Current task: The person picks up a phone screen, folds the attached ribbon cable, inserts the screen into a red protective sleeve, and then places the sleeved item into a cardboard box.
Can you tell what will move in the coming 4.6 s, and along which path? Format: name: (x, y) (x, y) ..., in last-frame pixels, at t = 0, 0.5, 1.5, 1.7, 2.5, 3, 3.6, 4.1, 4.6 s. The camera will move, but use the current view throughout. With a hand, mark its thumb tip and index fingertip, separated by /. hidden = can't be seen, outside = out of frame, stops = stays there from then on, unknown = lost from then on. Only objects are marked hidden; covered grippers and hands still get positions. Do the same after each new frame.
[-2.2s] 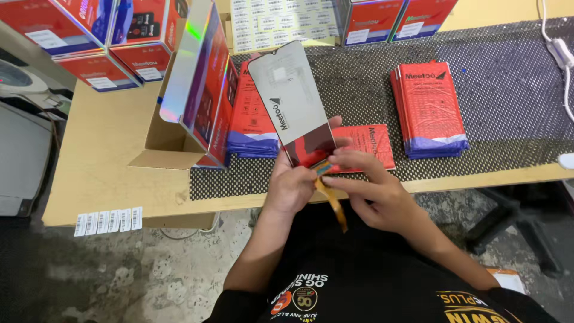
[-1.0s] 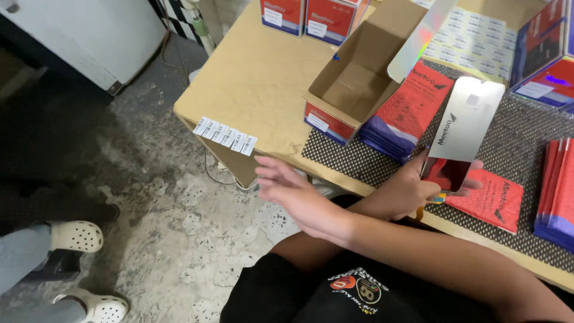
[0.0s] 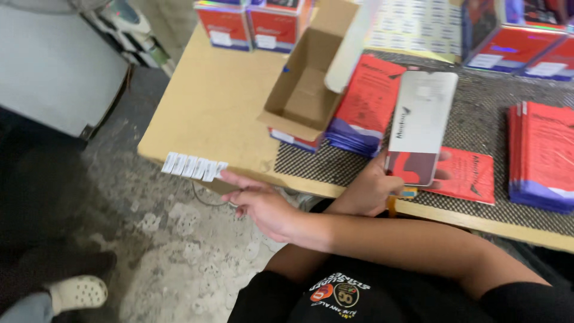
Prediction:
phone screen with ribbon cable: (421, 128) (425, 133) (463, 142) (467, 144) (464, 143) (463, 144) (442, 141) (442, 127) (456, 117)
white barcode sticker: (220, 170) (354, 204) (460, 157) (462, 157) (464, 153) (464, 153) (429, 149) (425, 134) (441, 125)
left hand: (407, 192)/(428, 141) (406, 197)/(422, 153) (438, 206)/(473, 163) (443, 202)/(476, 162) (438, 202)/(469, 168) (435, 203)/(468, 169) (424, 213)/(443, 165) (451, 200)/(458, 156) (447, 182)/(460, 143)
right hand: (233, 198)/(223, 172) (408, 225)/(383, 209) (479, 147)/(496, 134) (480, 146)/(499, 134) (475, 144)/(504, 130) (481, 144)/(517, 127) (482, 141)/(546, 108) (497, 183)/(538, 159) (525, 253)/(484, 227)

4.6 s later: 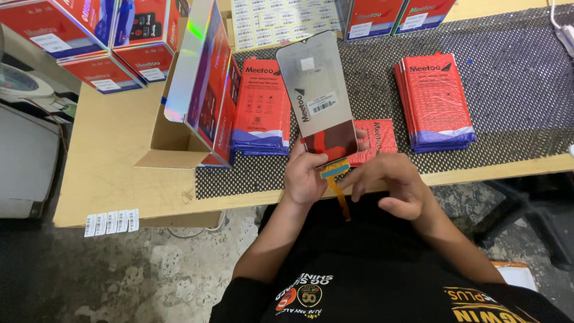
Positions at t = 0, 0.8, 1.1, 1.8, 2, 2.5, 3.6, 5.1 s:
phone screen with ribbon cable: (317, 98) (322, 105) (323, 103) (324, 105) (358, 105) (409, 117) (464, 110) hidden
red and purple protective sleeve: (372, 142) (372, 142) (372, 142) (372, 142) (372, 142) (353, 143) (374, 149) (422, 90)
left hand: (331, 159)/(333, 119) (331, 158)/(336, 127) (327, 168)/(332, 126) (337, 162)/(332, 117) (347, 163)/(339, 110) (380, 182)/(371, 109) (380, 184)/(376, 111) (416, 162)/(388, 90)
right hand: (383, 209)/(359, 194) (390, 209)/(360, 184) (382, 206)/(356, 181) (372, 171)/(370, 135) (362, 171)/(365, 123) (407, 143)/(408, 124) (453, 138)/(469, 122) (449, 135)/(468, 101)

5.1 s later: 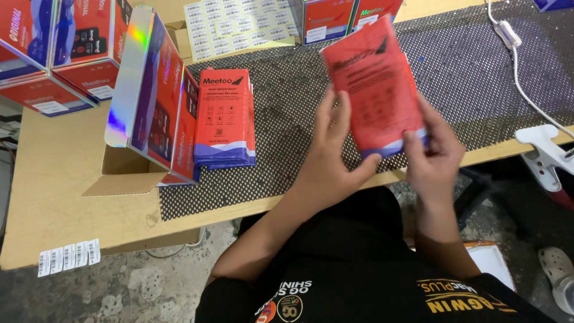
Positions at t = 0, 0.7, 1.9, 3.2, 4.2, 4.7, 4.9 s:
red and purple protective sleeve: (374, 90) (397, 91) (393, 91) (388, 91) stops
red and purple protective sleeve: (222, 114) (222, 114) (222, 114) (222, 114) (286, 108) (297, 105) (319, 137)
left hand: (379, 160)/(345, 91) (393, 139)/(383, 104) (395, 144)/(389, 108) (232, 195)/(236, 184) (287, 183)/(272, 144) (265, 158)/(266, 144) (271, 170)/(275, 159)
right hand: (409, 130)/(423, 96) (414, 115)/(425, 92) (417, 113)/(424, 90) (263, 186)/(254, 156) (296, 147)/(303, 143) (321, 168)/(334, 150) (368, 145)/(391, 104)

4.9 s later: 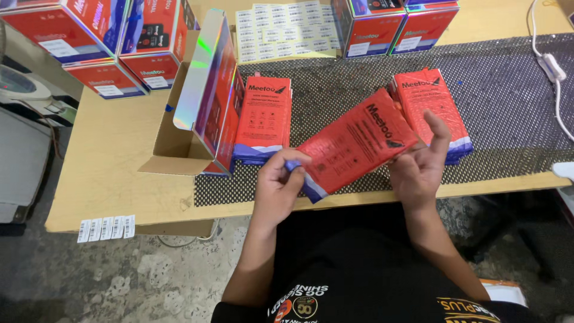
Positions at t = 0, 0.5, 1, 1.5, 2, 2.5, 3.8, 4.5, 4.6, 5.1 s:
red and purple protective sleeve: (353, 145) (336, 151) (337, 156) (350, 170) (334, 149) (327, 157) (384, 145) stops
phone screen with ribbon cable: hidden hidden hidden (412, 163) (465, 127) (401, 152) (396, 153) (371, 136) (359, 121) (324, 95)
left hand: (307, 170)/(312, 160) (343, 190)/(296, 130) (334, 178)/(306, 134) (336, 189)/(327, 144) (334, 179)/(305, 135) (344, 189)/(324, 153) (286, 163)/(295, 149) (339, 185)/(360, 147) (329, 180)/(339, 134) (334, 181)/(339, 119)
right hand: (404, 157)/(431, 121) (378, 160)/(392, 143) (389, 156)/(385, 151) (395, 180)/(388, 180) (515, 147)/(498, 143) (457, 148)/(452, 164) (453, 143)/(452, 164) (424, 108)/(420, 83) (411, 116)/(412, 97) (375, 163)/(354, 178)

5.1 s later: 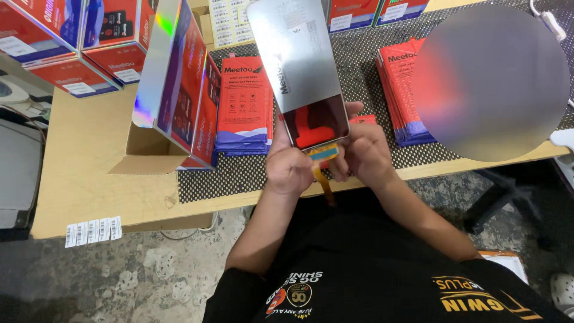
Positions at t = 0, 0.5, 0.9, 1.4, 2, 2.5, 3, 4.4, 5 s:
phone screen with ribbon cable: (298, 72) (313, 86) (315, 89) (313, 87) (311, 89) (309, 88) (309, 86) (293, 83) (309, 82)
left hand: (314, 164)/(316, 97) (318, 144)/(310, 87) (314, 141)/(305, 94) (317, 143)/(307, 94) (317, 143)/(301, 95) (316, 145)/(301, 95) (310, 140)/(296, 94) (303, 134)/(293, 86) (311, 139)/(304, 87)
right hand: (358, 143)/(338, 160) (324, 149)/(339, 171) (332, 143)/(341, 176) (328, 144)/(341, 172) (316, 158)/(330, 163) (324, 152)/(331, 163) (324, 148)/(338, 174) (335, 214)/(335, 208) (336, 195)/(334, 170)

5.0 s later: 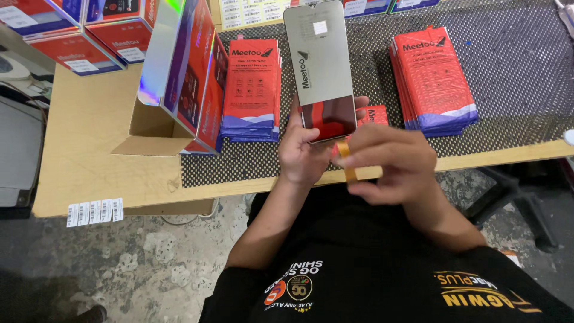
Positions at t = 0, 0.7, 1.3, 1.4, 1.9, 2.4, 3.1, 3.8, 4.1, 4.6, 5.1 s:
phone screen with ribbon cable: (321, 72) (329, 74) stops
left hand: (320, 131)/(315, 77) (336, 151)/(326, 96) (340, 144)/(330, 92) (341, 145)/(330, 92) (338, 144)/(326, 89) (337, 142)/(329, 87) (337, 142)/(328, 87) (336, 144)/(330, 93) (334, 146)/(329, 91) stops
right hand: (344, 190)/(343, 164) (332, 146)/(340, 127) (337, 150)/(341, 131) (338, 152)/(341, 132) (334, 148)/(341, 128) (332, 147)/(341, 126) (333, 147)/(342, 123) (332, 142)/(341, 120) stops

